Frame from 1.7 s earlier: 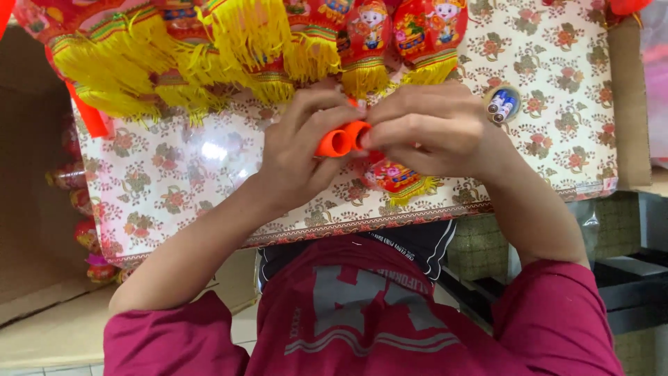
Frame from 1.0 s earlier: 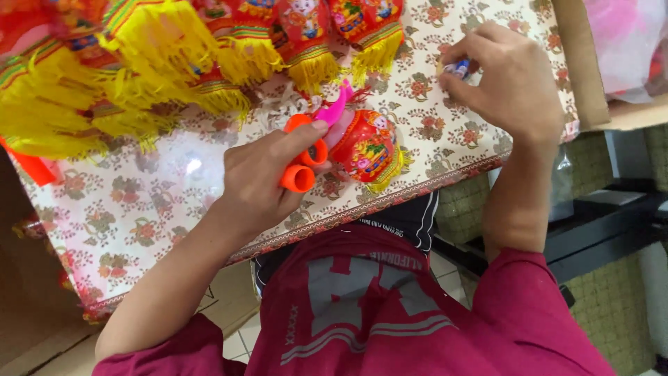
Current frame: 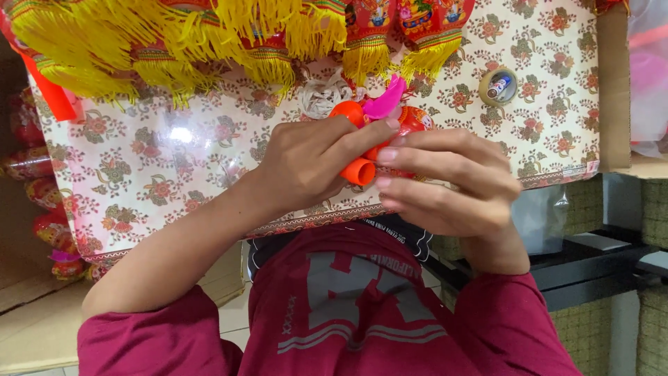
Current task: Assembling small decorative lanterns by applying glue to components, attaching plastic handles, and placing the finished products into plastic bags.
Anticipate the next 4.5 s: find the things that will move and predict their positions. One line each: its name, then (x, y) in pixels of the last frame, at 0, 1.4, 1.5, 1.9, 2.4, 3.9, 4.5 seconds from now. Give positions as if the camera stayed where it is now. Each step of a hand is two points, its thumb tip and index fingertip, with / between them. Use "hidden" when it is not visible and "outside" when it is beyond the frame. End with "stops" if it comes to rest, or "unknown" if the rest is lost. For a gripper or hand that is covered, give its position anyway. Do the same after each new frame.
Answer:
small red lantern with pink roof: (405, 122) (419, 133) (418, 129) (407, 136) (450, 113) (430, 83) (434, 133)
orange plastic handle tube: (358, 171) (360, 172) (359, 171) (325, 145) (334, 113) (341, 138) (348, 108)
orange handle cap: hidden (382, 149) (380, 149) (357, 133) (522, 22) (376, 130) (376, 102)
blue and white battery: (500, 87) (403, 183) (395, 177) (337, 146) (368, 104) hidden hidden
left hand: (371, 151)/(392, 128) (363, 138)/(396, 128) (366, 137)/(395, 127) (366, 141)/(330, 55) (347, 118)/(354, 95) (346, 124)/(349, 145) (350, 114)/(356, 92)
right hand: (384, 187)/(387, 184) (403, 197)/(437, 193) (391, 193)/(411, 187) (362, 154)/(345, 102) (479, 64)/(524, 6) (367, 142)/(374, 137) (371, 113)/(374, 107)

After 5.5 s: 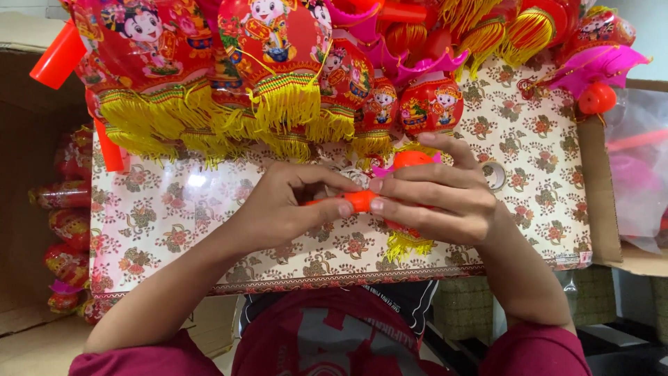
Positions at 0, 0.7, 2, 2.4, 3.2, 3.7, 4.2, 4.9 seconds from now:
small red lantern with pink roof: (409, 214) (413, 192) (403, 224) (408, 222) (408, 220) (402, 223) (402, 231) (413, 238)
orange plastic handle tube: (342, 203) (340, 216) (339, 192) (344, 187) (354, 182) (347, 189) (354, 197) (365, 196)
orange handle cap: (366, 201) (366, 215) (393, 207) (407, 192) (400, 185) (393, 190) (396, 198) (392, 189)
left hand: (352, 206)/(361, 193) (347, 213)/(359, 212) (317, 169)/(331, 158) (316, 189)/(328, 130) (336, 190)/(345, 162) (347, 204)/(349, 156) (340, 186)/(338, 192) (362, 215)/(366, 186)
right hand: (372, 210)/(371, 206) (378, 233)/(367, 223) (386, 214)/(398, 206) (397, 201)/(413, 192) (391, 197)/(402, 181) (382, 201)/(389, 189) (380, 216)/(387, 187) (403, 215)/(401, 160)

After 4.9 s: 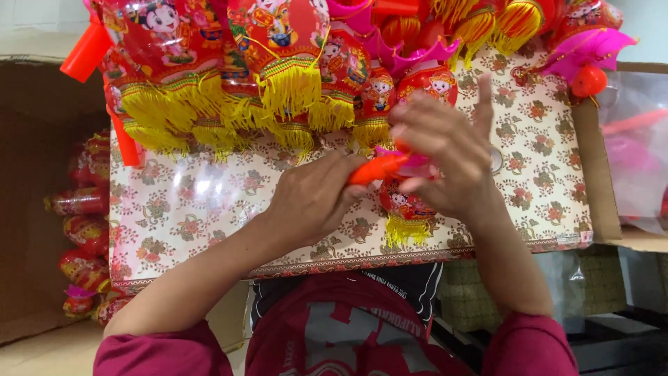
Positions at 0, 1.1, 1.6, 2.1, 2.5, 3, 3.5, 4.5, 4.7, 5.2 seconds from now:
small red lantern with pink roof: (407, 194) (448, 172) (452, 168) (445, 167) (425, 164) (388, 185) stops
orange plastic handle tube: (365, 172) (361, 163) (364, 165) (366, 167) (364, 163) (353, 160) (329, 157) (349, 160) (341, 170) (351, 163)
orange handle cap: (390, 164) (380, 147) (381, 151) (383, 156) (381, 151) (373, 151) (356, 153) (368, 154) (368, 163) (374, 157)
left hand: (363, 188)/(366, 164) (355, 174)/(372, 158) (352, 173)/(375, 170) (358, 173)/(371, 177) (357, 171)/(370, 173) (356, 172)/(358, 150) (353, 163)/(344, 140) (351, 167)/(351, 144) (358, 193)/(344, 155) (353, 173)/(349, 148)
right hand: (401, 184)/(398, 135) (416, 197)/(481, 156) (406, 196)/(469, 159) (401, 196)/(461, 158) (396, 194)/(449, 152) (435, 203)/(442, 142) (344, 163)/(368, 151) (356, 164)/(367, 146) (360, 174)/(376, 157) (358, 175)/(371, 149)

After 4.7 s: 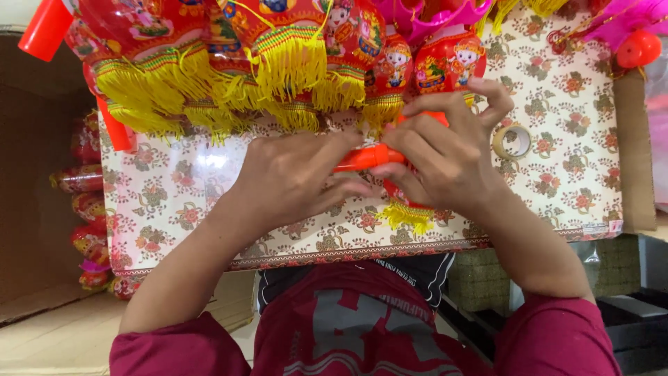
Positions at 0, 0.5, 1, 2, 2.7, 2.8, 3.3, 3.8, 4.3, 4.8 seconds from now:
orange plastic handle tube: (353, 161) (364, 153) (360, 159) (362, 153) (348, 144) (354, 152) (366, 168) (363, 172) (364, 174) (343, 172)
orange handle cap: (385, 156) (390, 148) (387, 157) (382, 152) (384, 144) (383, 150) (333, 133) stops
blue and white battery: hidden hidden hidden hidden (366, 142) (372, 150) (384, 168) (593, 96) (517, 144) (512, 139)
left hand: (371, 187)/(356, 143) (367, 165)/(363, 135) (370, 168)/(363, 146) (353, 158)/(363, 139) (343, 148)/(354, 135) (348, 154)/(357, 142) (358, 165)/(368, 160) (354, 165)/(369, 160) (354, 168)/(369, 164) (395, 188)/(397, 191)
right hand: (375, 168)/(393, 145) (373, 169)/(387, 136) (369, 167)/(388, 146) (366, 152)/(380, 143) (371, 147)/(378, 131) (364, 155)/(371, 134) (376, 188)/(382, 160) (611, 98)/(602, 90) (512, 147)/(526, 142) (408, 217)/(424, 189)

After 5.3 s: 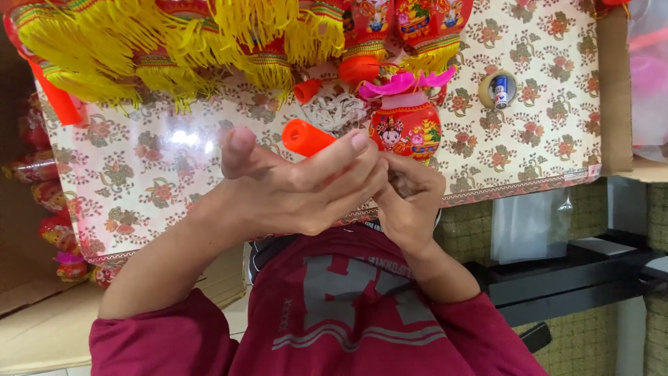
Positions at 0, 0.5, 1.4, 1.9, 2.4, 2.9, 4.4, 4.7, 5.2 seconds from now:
small red lantern with pink roof: (405, 125) (405, 125) (395, 130) (411, 155) stops
orange plastic handle tube: (315, 142) (298, 141) (325, 110) (327, 102) (310, 132) (330, 110) (342, 124) (323, 122) (326, 113)
orange handle cap: (307, 91) (307, 91) (311, 86) (327, 81) (337, 91) (376, 83) (371, 116) (370, 112) (372, 105)
blue and white battery: hidden (521, 100) (504, 97) stops
left hand: (364, 187)/(363, 153) (319, 180)/(309, 98) (299, 121)/(301, 87) (296, 98)/(307, 81) (314, 114)/(334, 80) (335, 116)/(340, 86) (332, 122)/(336, 126) (343, 129)/(351, 110) (346, 138)/(291, 130)
right hand: (373, 180)/(373, 154) (519, 102)/(533, 93) (380, 133)/(405, 78) (440, 112)/(446, 85) (343, 99)/(340, 76) (375, 96)/(391, 81) (373, 117)/(374, 118) (372, 117)/(374, 108) (379, 115)/(382, 98)

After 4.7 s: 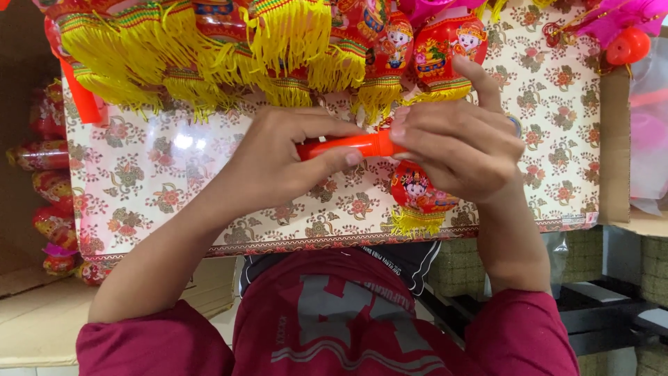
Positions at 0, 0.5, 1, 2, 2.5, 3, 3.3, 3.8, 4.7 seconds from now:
small red lantern with pink roof: (422, 186) (422, 186) (422, 186) (422, 186) (422, 186) (429, 190) (424, 181) (372, 155) (391, 159)
orange plastic handle tube: (342, 147) (345, 139) (346, 131) (352, 135) (360, 140) (362, 134) (359, 131) (296, 105) (329, 131)
orange handle cap: (388, 143) (391, 136) (400, 126) (398, 131) (399, 141) (396, 125) (381, 108) (275, 61) (315, 89)
left hand: (361, 156)/(369, 138) (361, 164)/(308, 151) (360, 150)/(334, 109) (370, 155)/(343, 115) (352, 121)/(330, 145) (361, 140)/(352, 123) (370, 152)/(364, 124) (350, 179)/(326, 105) (368, 201)/(357, 138)
right hand: (389, 148)/(392, 140) (396, 146)/(400, 131) (401, 136)/(409, 120) (399, 138)/(401, 120) (393, 154)/(401, 128) (416, 149)/(428, 104) (418, 187)/(467, 129) (489, 192)/(524, 101) (550, 157)/(509, 170)

